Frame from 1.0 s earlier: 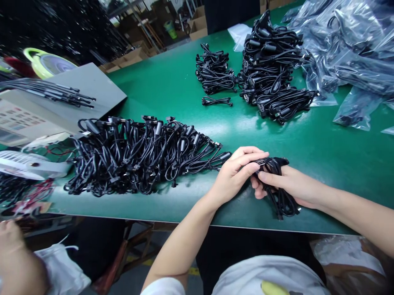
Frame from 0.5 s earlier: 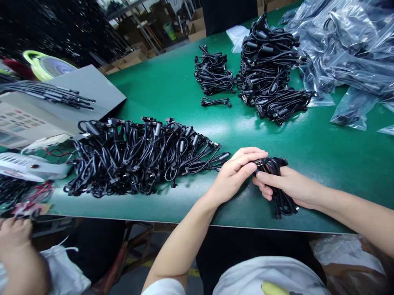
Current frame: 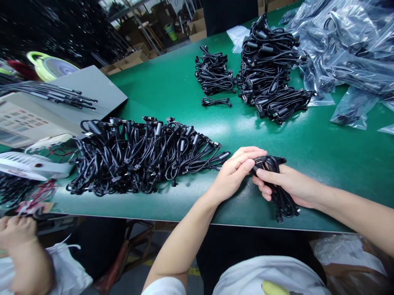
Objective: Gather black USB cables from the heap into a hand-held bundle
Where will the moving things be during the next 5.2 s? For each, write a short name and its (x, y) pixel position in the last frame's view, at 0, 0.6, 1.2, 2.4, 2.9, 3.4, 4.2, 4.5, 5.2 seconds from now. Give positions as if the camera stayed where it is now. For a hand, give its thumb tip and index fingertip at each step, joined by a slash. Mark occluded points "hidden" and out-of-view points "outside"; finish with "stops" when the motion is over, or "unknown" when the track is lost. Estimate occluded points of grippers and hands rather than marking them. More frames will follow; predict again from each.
bundle of black USB cables: (277, 185) (296, 147) (300, 147) (284, 166) (284, 169) (277, 169) (279, 170) (279, 174) (273, 181)
coiled black USB cable: hidden hidden hidden (224, 153) (255, 149) (250, 155) (251, 159) (250, 164) (248, 167)
left hand: (256, 161)/(268, 155) (284, 184)/(281, 190) (270, 189)/(272, 186) (224, 162)/(225, 154) (248, 154)/(245, 151) (244, 155)/(239, 158) (244, 156)/(245, 154) (240, 160)/(243, 157) (237, 153)/(247, 151)
right hand: (253, 170)/(262, 184) (285, 128)/(276, 124) (277, 147)/(274, 139) (262, 161)/(258, 159) (256, 171)/(260, 172) (252, 182)/(257, 173) (254, 178)/(259, 172) (253, 176)/(257, 175) (265, 179)/(269, 185)

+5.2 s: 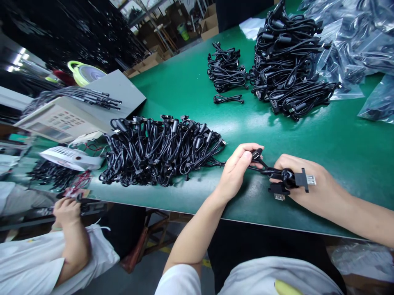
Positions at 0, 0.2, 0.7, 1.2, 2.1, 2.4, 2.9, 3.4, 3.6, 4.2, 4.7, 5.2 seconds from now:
bundle of black USB cables: (288, 180) (294, 175) (303, 158) (312, 149) (311, 144) (299, 157) (293, 166) (289, 166) (290, 167) (289, 173) (287, 169) (307, 148)
coiled black USB cable: hidden hidden hidden hidden hidden hidden (257, 153) (256, 154) (256, 154) (262, 165) (266, 164) (289, 145)
left hand: (251, 151)/(261, 148) (252, 154)/(264, 153) (277, 174)/(270, 160) (282, 176)/(277, 168) (287, 177)/(282, 164) (231, 171)/(230, 159) (258, 147)/(258, 144) (248, 148)/(236, 142) (246, 148)/(237, 140) (256, 156)/(259, 141) (259, 157)/(261, 143) (295, 187)/(286, 174)
right hand: (280, 178)/(284, 185) (269, 174)/(273, 177) (280, 153)/(280, 147) (295, 136)/(299, 132) (300, 132)/(303, 126) (275, 165)/(273, 150) (273, 170)/(269, 163) (269, 174)/(271, 168) (269, 172)/(273, 171) (267, 176)/(265, 168) (267, 173)/(263, 159) (286, 148)/(293, 140)

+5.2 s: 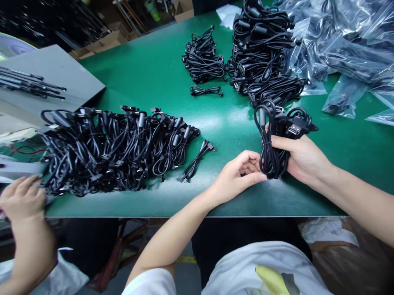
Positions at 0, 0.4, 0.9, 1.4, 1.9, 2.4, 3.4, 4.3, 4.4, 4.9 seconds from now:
bundle of black USB cables: (280, 139) (275, 142) (274, 142) (279, 142) (258, 136) (196, 76) (206, 75) stops
coiled black USB cable: (197, 160) (197, 160) (197, 160) (197, 160) (204, 149) (183, 158) (258, 153) (256, 152) (258, 151) (262, 147)
left hand: (271, 178)/(263, 166) (259, 173)/(252, 171) (268, 176)/(255, 168) (238, 170)/(232, 149) (211, 146)/(218, 148) (194, 142)/(199, 133) (260, 146)/(248, 149) (245, 144)/(246, 150) (242, 142)/(244, 146) (246, 145)/(250, 133)
right hand: (262, 141)/(268, 133) (257, 147)/(262, 139) (261, 136)/(262, 135) (262, 134)/(263, 130) (238, 132)/(240, 132) (194, 92)/(188, 61) (259, 166)/(257, 172) (255, 164)/(250, 169) (257, 162)/(248, 163) (260, 155)/(257, 157)

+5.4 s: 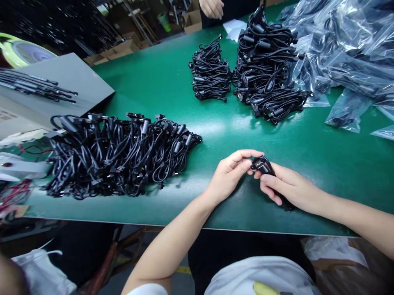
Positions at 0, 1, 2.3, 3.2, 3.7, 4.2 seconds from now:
coiled black USB cable: (271, 179) (281, 171) hidden (298, 190) (291, 188) (301, 176)
coiled black USB cable: hidden hidden (183, 140) (268, 175) (266, 175) (275, 168)
left hand: (253, 161)/(260, 154) (259, 161)/(260, 154) (186, 154)/(183, 140) (266, 162)/(253, 154) (262, 165)/(252, 158) (264, 166)/(259, 155)
right hand: (257, 174)/(255, 180) (270, 153)/(269, 162) unknown

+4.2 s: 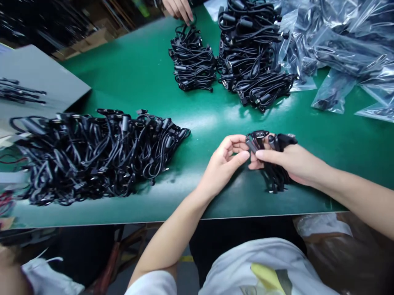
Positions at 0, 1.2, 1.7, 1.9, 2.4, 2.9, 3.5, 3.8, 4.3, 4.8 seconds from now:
coiled black USB cable: (283, 160) (298, 134) (312, 146) (304, 149) (286, 156) (278, 169) (276, 166) (268, 159) (281, 156) (273, 168)
coiled black USB cable: (262, 156) (284, 138) hidden hidden hidden hidden hidden hidden hidden hidden
coiled black USB cable: hidden hidden hidden hidden (212, 164) (243, 151) (237, 152) (242, 151) (260, 164) (256, 176)
left hand: (251, 155)/(247, 144) (295, 192)/(275, 187) (282, 199)/(277, 186) (195, 161)/(186, 144) (209, 161)/(202, 141) (238, 142)/(232, 142) (231, 149)/(226, 139) (250, 160)/(239, 134) (238, 151)/(238, 133) (244, 154)/(241, 150)
right hand: (253, 154)/(254, 153) (286, 122)/(282, 121) unknown

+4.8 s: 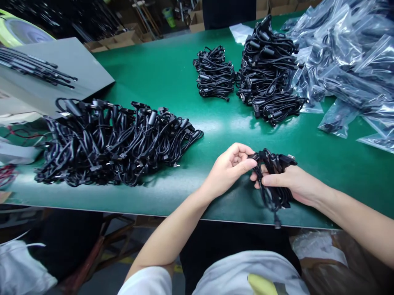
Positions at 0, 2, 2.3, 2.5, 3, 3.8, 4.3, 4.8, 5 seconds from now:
coiled black USB cable: (282, 176) (269, 172) (236, 125) (203, 69) (199, 60) hidden hidden hidden hidden
coiled black USB cable: hidden (195, 133) (194, 135) (197, 139) (195, 133) (209, 156) (234, 154) (247, 156) (244, 157)
left hand: (258, 160)/(254, 156) (199, 147)/(194, 140) (199, 148)/(199, 140) (200, 148)/(202, 141) (204, 146)/(204, 142) (232, 205)/(239, 198) (248, 163)/(237, 144) (245, 154)/(236, 150) (243, 154)/(233, 154)
right hand: (258, 180)/(256, 173) (261, 177)/(256, 166) (229, 137)/(235, 123) (200, 87)/(209, 61) (202, 67)/(204, 54) (215, 153)/(207, 148) (245, 166)/(243, 169) (247, 169)/(254, 179) (245, 170)/(253, 180)

